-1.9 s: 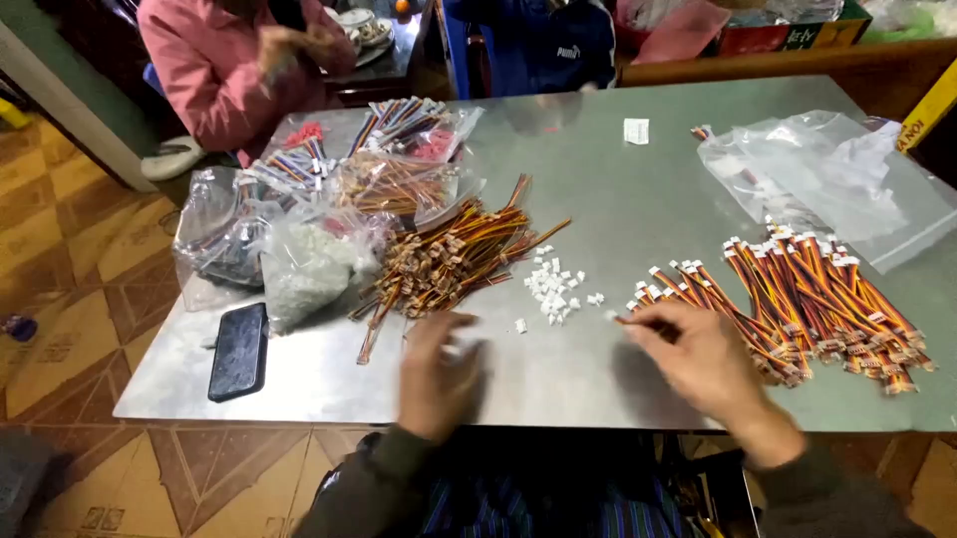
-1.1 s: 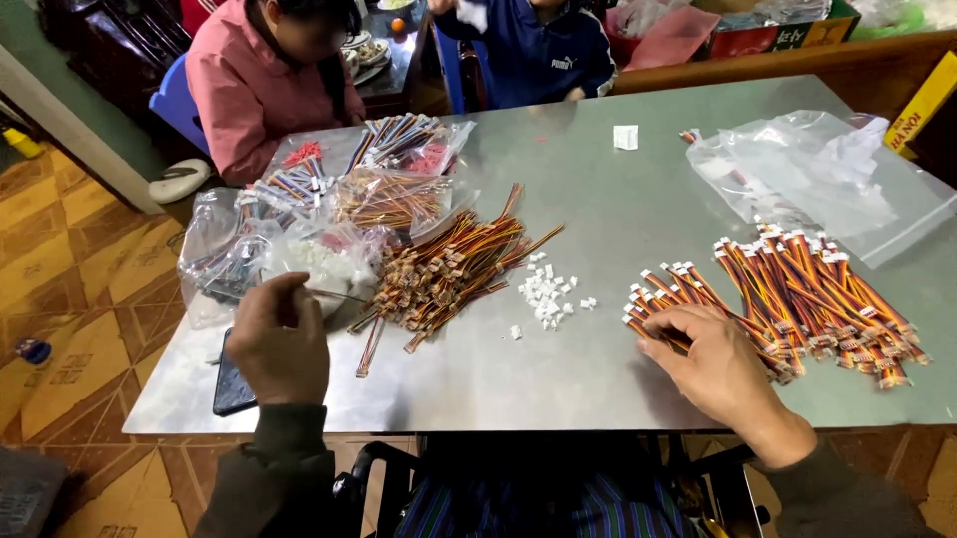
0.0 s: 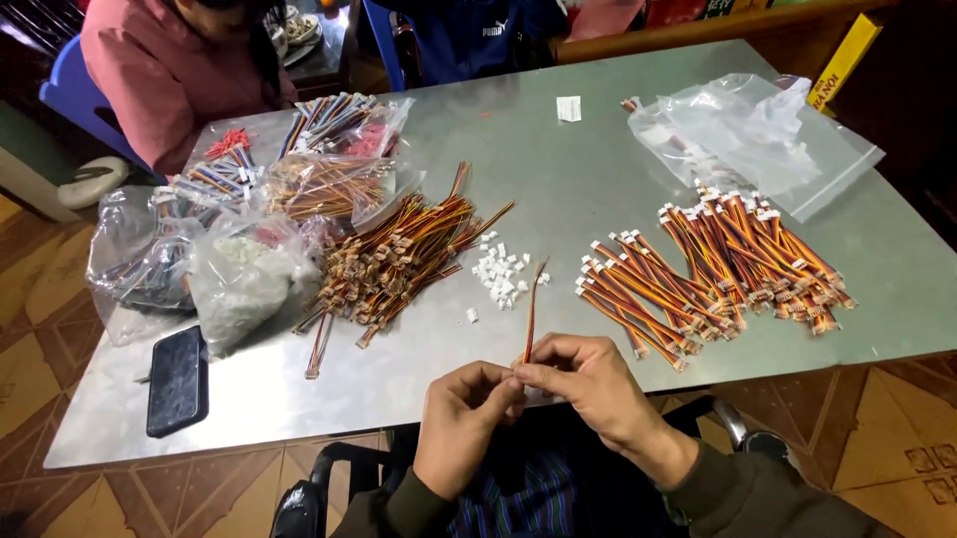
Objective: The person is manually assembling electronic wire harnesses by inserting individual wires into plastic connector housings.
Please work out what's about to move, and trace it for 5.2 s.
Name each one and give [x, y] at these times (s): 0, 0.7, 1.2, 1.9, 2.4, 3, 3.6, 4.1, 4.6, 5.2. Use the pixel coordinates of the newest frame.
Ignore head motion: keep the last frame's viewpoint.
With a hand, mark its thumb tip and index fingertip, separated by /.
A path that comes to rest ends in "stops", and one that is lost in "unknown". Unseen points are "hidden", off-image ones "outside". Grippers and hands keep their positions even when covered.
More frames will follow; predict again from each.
orange striped wire harness: [531, 321] [544, 412] [558, 434] [559, 360] [556, 365] [527, 375] [529, 376] [530, 377] [533, 378] [529, 369]
small white connector housing: hidden hidden hidden [470, 319] [485, 338] [506, 365] [510, 366] [511, 369] [515, 370] [507, 365]
left hand: [520, 377]/[523, 395] [520, 414]/[519, 406] [514, 371]/[510, 386] [470, 328]/[472, 314] [483, 338]/[479, 329] [502, 357]/[509, 357] [505, 358]/[511, 362] stops
right hand: [516, 372]/[519, 378] [525, 364]/[538, 372] [518, 387]/[518, 394] [532, 355]/[532, 355] [532, 358]/[530, 359] [521, 369]/[518, 381] [522, 375]/[521, 385] [522, 371]/[523, 382] [527, 375]/[529, 385] [516, 372]/[523, 383]

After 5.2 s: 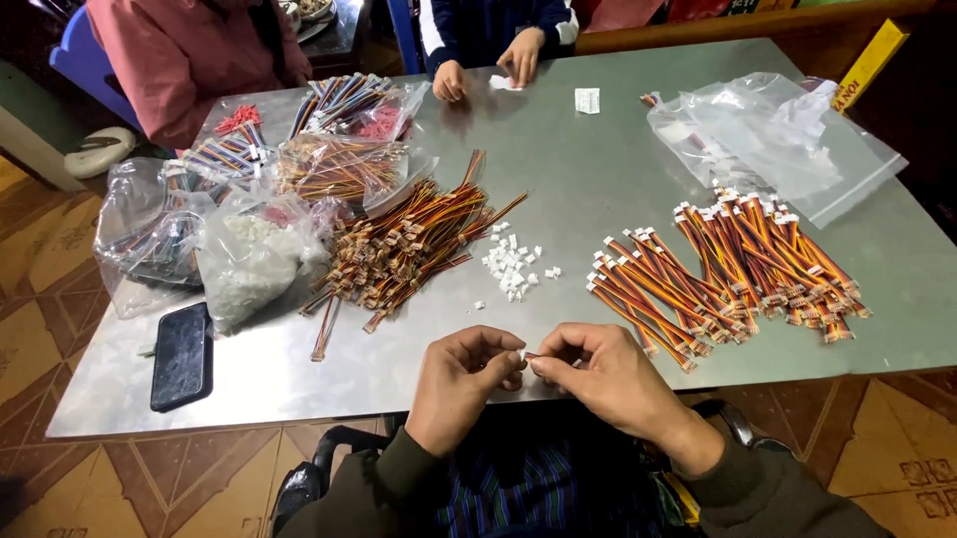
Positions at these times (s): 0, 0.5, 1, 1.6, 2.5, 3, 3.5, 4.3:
orange striped wire harness: [544, 360] [546, 366] [540, 355] [612, 301] hidden hidden hidden hidden
orange striped wire harness: [498, 217] [498, 217] [498, 217] [497, 221] [530, 307] [546, 386] [551, 417] [566, 350]
small white connector housing: [522, 356] [529, 361] [527, 350] [582, 275] hidden hidden hidden hidden
left hand: [521, 354]/[524, 353] [525, 360]/[529, 359] [523, 349]/[523, 356] [464, 242]/[460, 235] [524, 369]/[497, 360] [529, 411]/[515, 385] [520, 346]/[519, 358] [489, 310]/[491, 307]
right hand: [530, 363]/[537, 374] [532, 366]/[534, 374] [526, 361]/[530, 370] [589, 312]/[593, 279] [515, 356]/[524, 369] [532, 343]/[544, 354] [519, 369]/[528, 381] [536, 344]/[535, 343]

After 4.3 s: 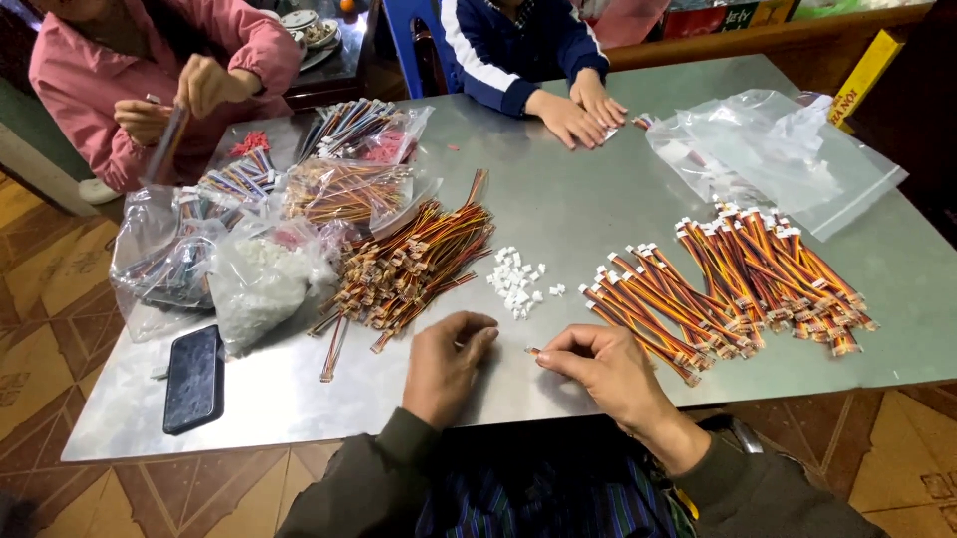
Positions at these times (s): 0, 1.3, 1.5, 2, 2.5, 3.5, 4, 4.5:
orange striped wire harness: [568, 368] [546, 374] [545, 374] [543, 373] [541, 374] [580, 354] [583, 346] [582, 342]
orange striped wire harness: hidden hidden hidden hidden hidden hidden [448, 294] [483, 317]
small white connector housing: [490, 329] [523, 368] [526, 368] [525, 368] [523, 368] [545, 337] [550, 329] [549, 328]
left hand: [492, 328]/[494, 325] [520, 368]/[528, 364] [522, 367]/[528, 365] [521, 366]/[527, 365] [520, 366]/[525, 366] [423, 307]/[410, 304] [438, 325]/[430, 305] [472, 357]/[490, 349]
right hand: [539, 361]/[538, 361] [534, 370]/[539, 384] [536, 370]/[537, 380] [534, 369]/[533, 377] [529, 374]/[531, 383] [559, 347]/[556, 348] [573, 343]/[564, 342] [566, 338]/[564, 344]

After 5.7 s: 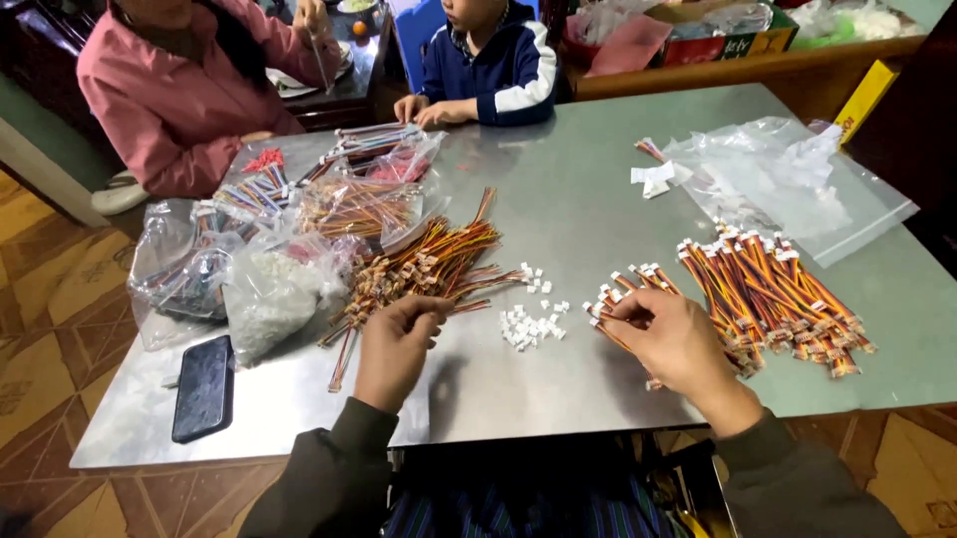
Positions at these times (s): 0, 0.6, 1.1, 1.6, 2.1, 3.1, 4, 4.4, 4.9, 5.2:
orange striped wire harness: [446, 300] [456, 309] [516, 336] [489, 342] [459, 341] [580, 345] [541, 382] [539, 442] [564, 419] [618, 394]
bunch of orange harnesses with white connectors: [676, 314] [676, 314] [676, 314] [676, 314] [716, 292] [702, 313] stops
left hand: [433, 317]/[451, 306] [448, 356]/[440, 345] [508, 395]/[495, 393] [472, 391]/[470, 379] [459, 385]/[451, 375] [526, 395]/[534, 389] [536, 429]/[534, 448] [523, 397]/[516, 378] [516, 382]/[513, 399] [489, 351]/[484, 337]
right hand: [609, 329]/[610, 318] [526, 368]/[519, 350] [494, 363]/[504, 374] [478, 318]/[500, 350] [668, 293]/[680, 264] [535, 358]/[536, 373] [535, 366]/[546, 376] [520, 396]/[532, 408] [521, 394]/[524, 407] [574, 353]/[573, 355]

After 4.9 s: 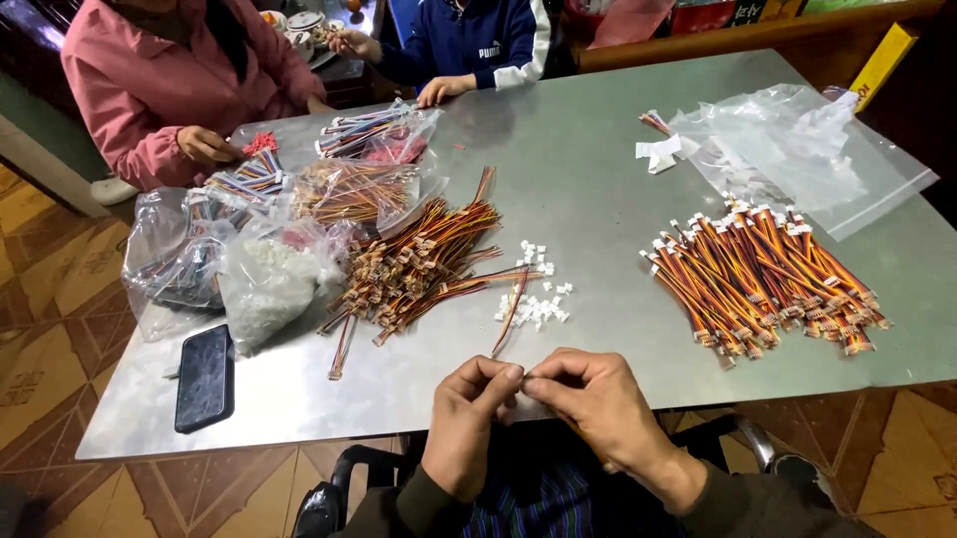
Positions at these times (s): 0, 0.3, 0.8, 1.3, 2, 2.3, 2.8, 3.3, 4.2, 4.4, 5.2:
orange striped wire harness: [568, 407] [627, 380] [634, 381] [582, 390] [594, 404] [605, 416] [580, 399] [570, 393] [669, 298] stops
orange striped wire harness: hidden hidden hidden [495, 282] [495, 282] [495, 282] [495, 282] [495, 282] [493, 273] [481, 258] [583, 335]
orange striped wire harness: [510, 314] [508, 300] [504, 279] hidden hidden hidden hidden hidden [502, 269] [491, 269] [496, 277]
small white connector housing: hidden hidden hidden [532, 362] [535, 375] [535, 379] [534, 378] [536, 375] [636, 257] stops
left hand: [518, 370]/[516, 387] [490, 338]/[485, 324] [540, 332]/[531, 329] [526, 358]/[534, 355] [531, 367]/[538, 367] [529, 377]/[539, 369] [528, 375]/[537, 373] [531, 374]/[539, 375] [458, 286]/[454, 281] [452, 276]/[448, 273] [537, 382]/[536, 385]
right hand: [524, 382]/[527, 395] [577, 339]/[577, 341] [584, 356]/[581, 353] [551, 370]/[549, 378] [552, 377]/[556, 394] [551, 382]/[554, 395] [543, 378]/[545, 395] [539, 377]/[541, 392] [621, 317]/[612, 306] [618, 318]/[610, 307] [547, 348]/[552, 370]

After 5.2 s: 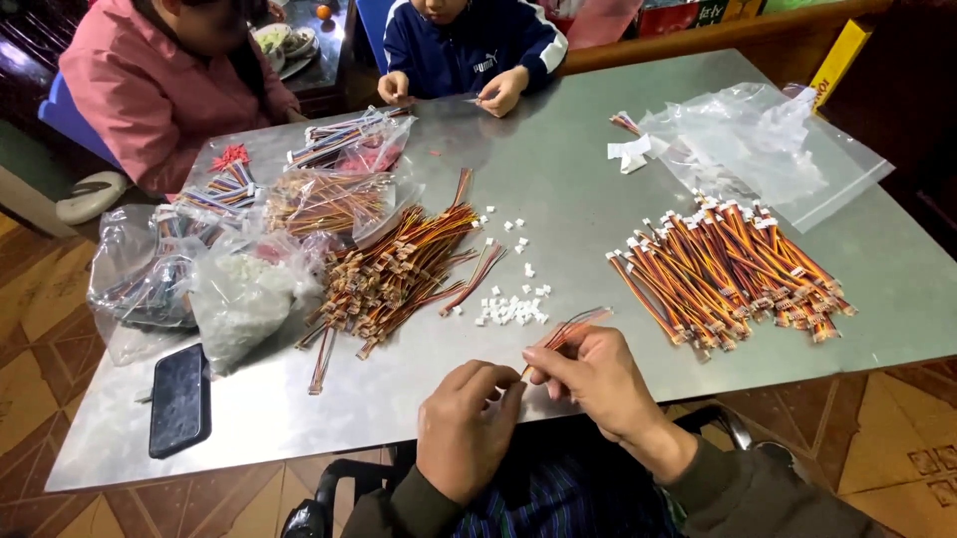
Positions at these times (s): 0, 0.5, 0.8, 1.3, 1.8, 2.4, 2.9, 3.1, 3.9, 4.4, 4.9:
orange striped wire harness: [559, 336] [528, 347] [533, 398] [551, 457] [584, 403] [589, 403] [586, 420] [587, 420] [590, 423] [591, 427] [584, 426]
small white connector housing: hidden hidden hidden hidden hidden [482, 349] [510, 374] stops
left hand: [517, 385]/[516, 388] [529, 401]/[521, 416] [530, 455]/[520, 466] [528, 378]/[522, 392] [518, 359]/[505, 333] [486, 357]/[483, 346] [506, 373]/[513, 367] [507, 374]/[515, 369] [510, 378]/[519, 375] [512, 380]/[517, 374] [505, 374]/[514, 372]
right hand: [526, 351]/[532, 372] [520, 369]/[526, 376] [529, 364]/[537, 376] [523, 404]/[540, 415] [538, 364]/[539, 373] [539, 375]/[537, 377] [529, 383]/[534, 398] [530, 384]/[537, 400] [530, 384]/[533, 399] [531, 384]/[535, 401] [525, 381]/[526, 398]

